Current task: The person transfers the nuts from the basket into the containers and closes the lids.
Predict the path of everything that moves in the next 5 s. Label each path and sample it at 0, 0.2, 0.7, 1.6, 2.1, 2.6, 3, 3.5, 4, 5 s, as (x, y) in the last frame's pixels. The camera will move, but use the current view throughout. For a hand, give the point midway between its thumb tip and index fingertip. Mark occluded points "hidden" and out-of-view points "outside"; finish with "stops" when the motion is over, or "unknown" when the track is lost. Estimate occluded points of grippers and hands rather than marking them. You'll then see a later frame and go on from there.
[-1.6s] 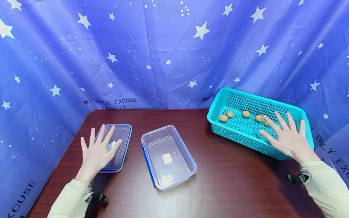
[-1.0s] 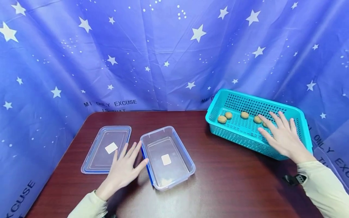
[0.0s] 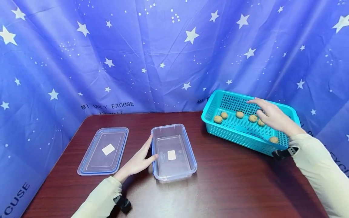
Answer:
clear plastic container: (173, 153) (175, 151) (175, 151) (178, 144) stops
walnut: hidden hidden hidden hidden hidden hidden hidden (238, 129) (234, 113) (201, 117)
left hand: (157, 145) (158, 143) (159, 142) (162, 137) stops
right hand: (255, 105) (250, 104) (241, 104) (246, 119) (263, 134) (261, 138) (250, 135) (242, 129) (238, 111) (205, 117)

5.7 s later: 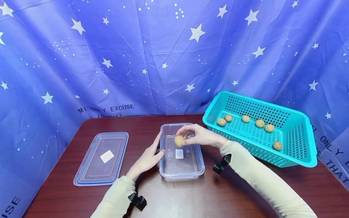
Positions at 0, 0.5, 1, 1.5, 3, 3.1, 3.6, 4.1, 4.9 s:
walnut: (179, 140) (176, 154) stops
walnut: (278, 146) (278, 146) (278, 146) (278, 146) (278, 146) (278, 146) (278, 146) (267, 139) (247, 125)
right hand: (181, 140) (180, 143) (194, 142) (215, 134) (268, 120) (269, 124) (272, 133) (266, 134) (249, 124)

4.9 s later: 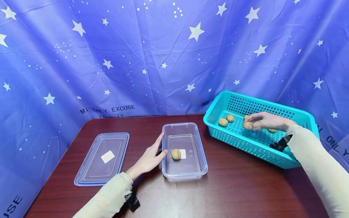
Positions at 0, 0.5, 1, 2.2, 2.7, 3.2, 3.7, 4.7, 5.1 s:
walnut: (248, 125) (242, 116) (236, 114) (207, 128) (191, 147) (177, 169) stops
right hand: (251, 124) (245, 115) (238, 112) (208, 128) (192, 149) (191, 151) (204, 134) (223, 109) (227, 106)

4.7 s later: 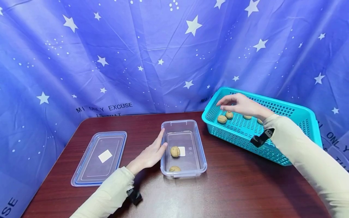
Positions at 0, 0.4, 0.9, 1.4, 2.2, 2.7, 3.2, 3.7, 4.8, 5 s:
walnut: (222, 119) (222, 119) (222, 119) (222, 119) (218, 121) (218, 123) (217, 119) (218, 111) (208, 118) (205, 122)
right hand: (222, 106) (226, 104) (227, 106) (227, 115) (224, 120) (221, 121) (221, 119) (223, 110) (212, 117) (209, 121)

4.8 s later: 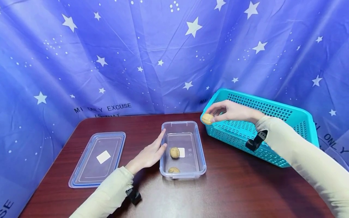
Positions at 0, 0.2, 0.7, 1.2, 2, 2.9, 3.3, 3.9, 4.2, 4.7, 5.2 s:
walnut: (208, 119) (204, 123) (195, 138) (190, 150) (187, 167) stops
right hand: (211, 118) (208, 122) (199, 138) (193, 149) (198, 138) (215, 111) (222, 104) (227, 102) (229, 103) (230, 111) (231, 116)

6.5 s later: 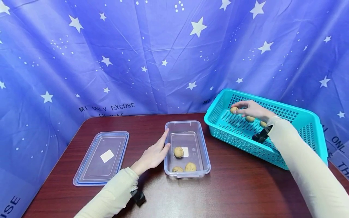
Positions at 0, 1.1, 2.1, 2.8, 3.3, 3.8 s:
walnut: (234, 110) (226, 102) (206, 125) (198, 149) (188, 157) (188, 157)
right hand: (236, 109) (228, 102) (206, 126) (199, 147) (203, 142) (212, 127)

